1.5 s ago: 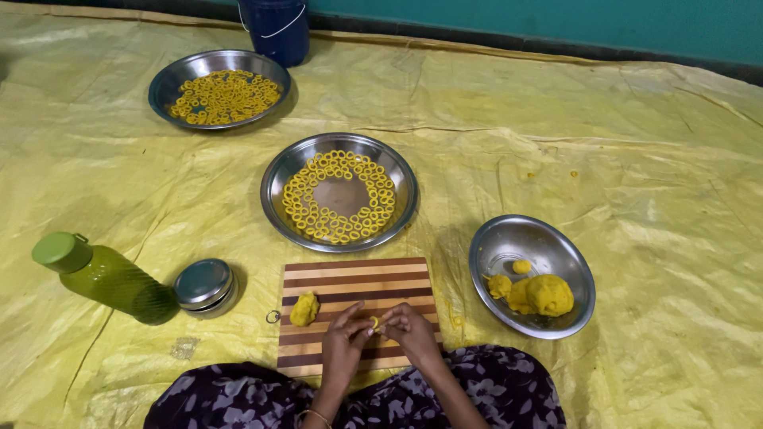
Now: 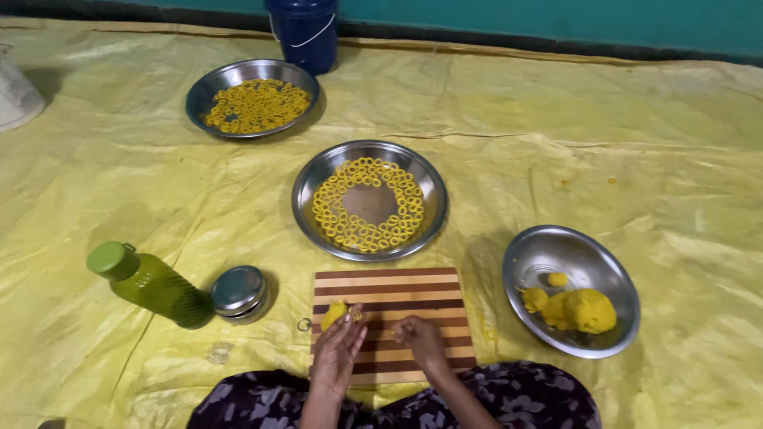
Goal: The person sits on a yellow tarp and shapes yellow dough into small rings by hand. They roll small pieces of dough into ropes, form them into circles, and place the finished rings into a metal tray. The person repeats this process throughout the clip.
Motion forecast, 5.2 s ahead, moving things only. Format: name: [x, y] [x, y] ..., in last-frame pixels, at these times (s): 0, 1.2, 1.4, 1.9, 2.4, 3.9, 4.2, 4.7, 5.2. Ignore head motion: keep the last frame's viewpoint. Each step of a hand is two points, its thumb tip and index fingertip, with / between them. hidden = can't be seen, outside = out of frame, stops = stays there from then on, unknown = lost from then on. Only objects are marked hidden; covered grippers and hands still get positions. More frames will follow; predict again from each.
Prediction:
yellow dough ring: [356, 315] [386, 338] [394, 336] [398, 336] [396, 345] [392, 211] stops
palm-sized yellow dough lump: [334, 315] [334, 315] [334, 315] [334, 315] [334, 315] hidden hidden [341, 316] [395, 346]
left hand: [348, 322]/[351, 314] [379, 339]/[383, 336] [379, 333]/[388, 331] [386, 340]/[390, 339] [388, 345]/[391, 341] [353, 314]/[354, 307] [352, 314]/[351, 305] [351, 334]/[335, 308] [400, 347]/[397, 330]
right hand: [403, 323]/[396, 329] [393, 347]/[390, 334] [406, 341]/[403, 329] [409, 342]/[405, 327] [403, 346]/[400, 328] [402, 210]/[398, 207] [399, 216]/[395, 212] [418, 313]/[414, 306] [409, 355]/[411, 341]

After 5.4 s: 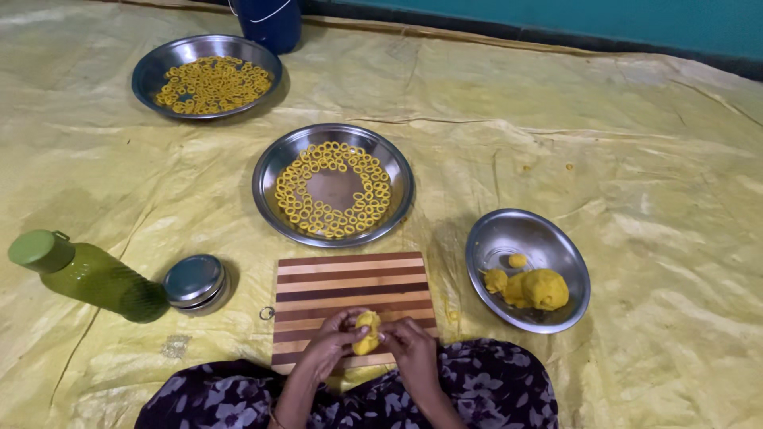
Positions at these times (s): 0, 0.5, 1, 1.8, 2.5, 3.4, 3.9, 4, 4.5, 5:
left hand: [368, 331]/[368, 314] [367, 325]/[370, 313] [366, 319]/[365, 315] [369, 327]/[370, 316] [373, 329]/[376, 327] [375, 331]/[375, 331] [374, 329]/[372, 329] [376, 330]/[375, 332] [373, 326]/[372, 327] [374, 326]/[373, 325]
right hand: [383, 335]/[382, 327] [400, 321]/[394, 315] [382, 339]/[380, 335] [393, 324]/[389, 318] [388, 332]/[378, 323] [385, 335]/[380, 324] [382, 337]/[378, 320] [382, 336]/[377, 323] [380, 336]/[375, 314] [388, 328]/[381, 320]

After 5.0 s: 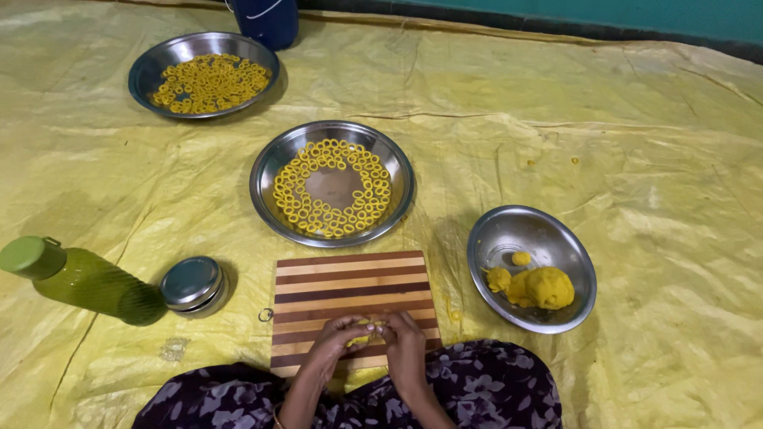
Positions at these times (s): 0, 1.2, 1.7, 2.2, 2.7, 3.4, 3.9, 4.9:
palm-sized yellow dough lump: [360, 335] [298, 317] [301, 325] [308, 328] [300, 324] [300, 324] hidden hidden
left hand: [370, 327]/[370, 325] [306, 330]/[293, 313] [287, 331]/[297, 309] [295, 333]/[300, 310] [290, 293]/[287, 284] [303, 289]/[301, 282] [332, 335]/[331, 294] [328, 336]/[331, 294]
right hand: [385, 328]/[377, 321] [404, 331]/[399, 319] [413, 322]/[411, 314] [409, 320]/[405, 311] [366, 309]/[389, 282] [358, 341]/[376, 311] [374, 291]/[399, 267] [347, 360]/[374, 328]

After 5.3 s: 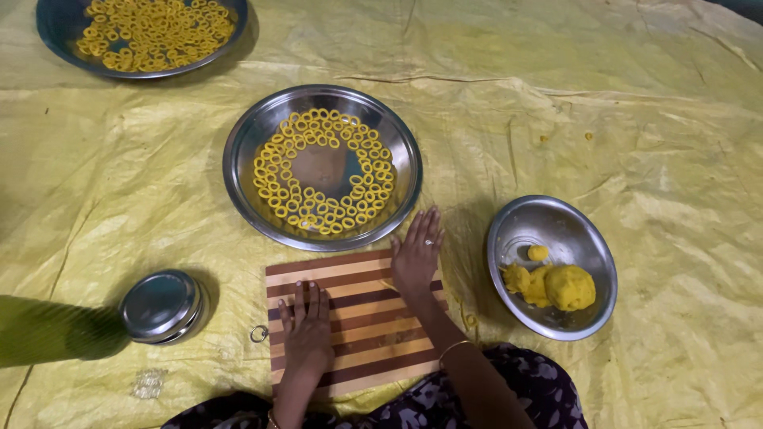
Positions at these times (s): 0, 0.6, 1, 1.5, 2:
right hand: [394, 237]/[422, 215] [354, 315]/[380, 283] [396, 227]/[423, 208] [367, 296]/[396, 271] [351, 372]/[378, 337]

